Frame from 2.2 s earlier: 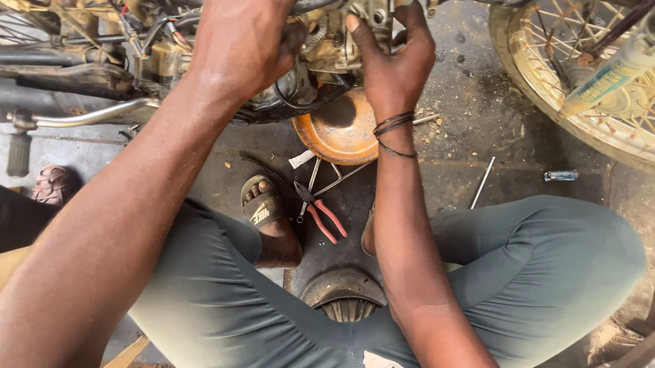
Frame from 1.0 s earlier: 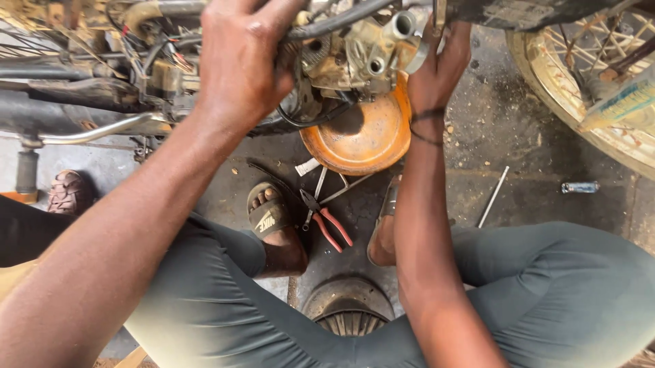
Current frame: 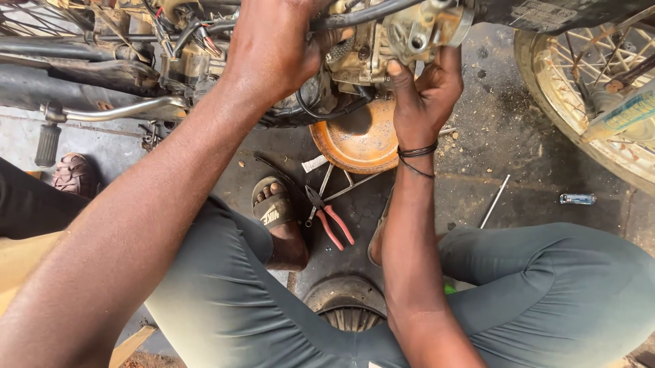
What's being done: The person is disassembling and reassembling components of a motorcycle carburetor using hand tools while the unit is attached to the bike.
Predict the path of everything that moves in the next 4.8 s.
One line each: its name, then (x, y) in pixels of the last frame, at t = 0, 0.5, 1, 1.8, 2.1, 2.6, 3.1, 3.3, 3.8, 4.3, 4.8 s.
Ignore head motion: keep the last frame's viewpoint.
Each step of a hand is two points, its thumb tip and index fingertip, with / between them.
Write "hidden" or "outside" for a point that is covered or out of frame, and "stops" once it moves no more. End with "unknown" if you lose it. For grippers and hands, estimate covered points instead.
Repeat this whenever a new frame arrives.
metal carburetor: (426, 29) (417, 30) (420, 32) (420, 31) (420, 44) (415, 41) (417, 45) (422, 42) (417, 58) (412, 56) (410, 56)
left hand: (332, 38)/(330, 5) (333, 38)/(336, 2) (336, 43)/outside (326, 45)/outside (331, 54)/outside (327, 48)/(336, 4) (322, 47)/(335, 6) (326, 47)/(338, 12) (321, 49)/(340, 8) (319, 58)/(334, 16) (326, 58)/(327, 21)
right hand: (389, 65)/(429, 24) (384, 66)/(411, 33) (388, 66)/(423, 19) (393, 67)/(434, 17) (392, 80)/(438, 31) (395, 73)/(435, 26) (393, 69)/(435, 28) (400, 66)/(438, 28) (389, 87)/(446, 53) (390, 86)/(429, 45) (388, 85)/(423, 47)

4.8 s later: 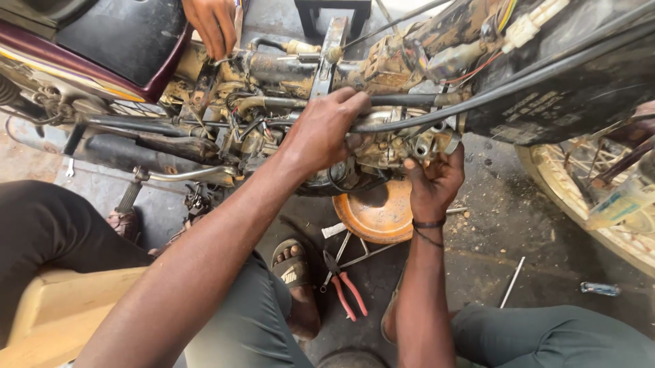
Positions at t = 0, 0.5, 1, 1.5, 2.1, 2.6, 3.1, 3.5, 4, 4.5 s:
metal carburetor: (428, 138) (438, 132) (438, 140) (438, 136) (437, 128) (434, 118) (440, 122) (447, 125) (445, 123) (439, 123)
left hand: (359, 137)/(363, 112) (357, 134)/(371, 104) (349, 136)/(370, 102) (365, 134)/(373, 110) (364, 135)/(369, 110) (369, 136)/(370, 109) (373, 139)/(377, 106) (375, 143)/(382, 107) (369, 136)/(377, 106) (369, 136)/(376, 103)
right hand: (409, 160)/(438, 131) (418, 156)/(448, 123) (418, 158)/(441, 136) (444, 149)/(441, 135) (441, 134)/(430, 140) (450, 114)/(430, 125) (407, 142)/(440, 106) (414, 141)/(442, 110) (426, 143)/(433, 121) (420, 141)/(429, 120)

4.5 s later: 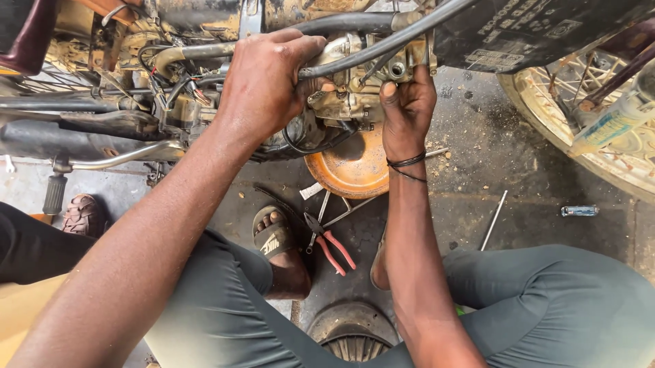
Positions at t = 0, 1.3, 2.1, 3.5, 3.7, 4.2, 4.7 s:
left hand: (322, 86)/(324, 42) (314, 74)/(311, 57) (309, 77)/(306, 57) (306, 79)/(303, 46) (309, 79)/(303, 45) (307, 84)/(303, 58) (309, 86)/(307, 61)
right hand: (384, 85)/(392, 59) (428, 62)/(438, 60) (458, 45)/(446, 71) (434, 53)/(446, 49) (437, 55)/(450, 56) (434, 58)/(449, 53) (434, 57)/(453, 45)

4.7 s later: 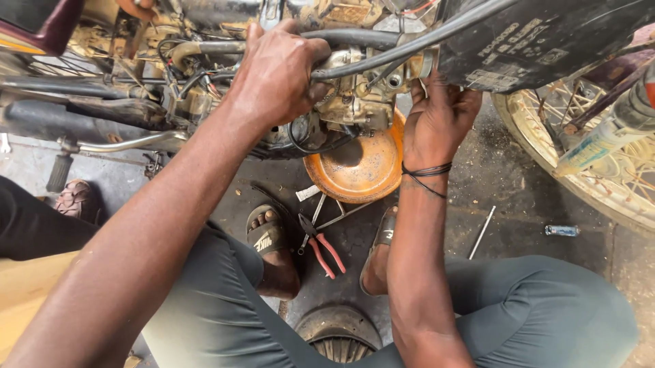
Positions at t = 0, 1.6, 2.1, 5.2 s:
metal carburetor: (401, 70) (396, 64) (384, 77) (384, 77)
left hand: (318, 88)/(319, 65) (316, 88)/(313, 65) (316, 94)/(313, 58) (316, 111)/(296, 80)
right hand: (438, 70)/(456, 61) (413, 70)/(425, 69) (442, 85)/(445, 68) (413, 166)/(419, 165)

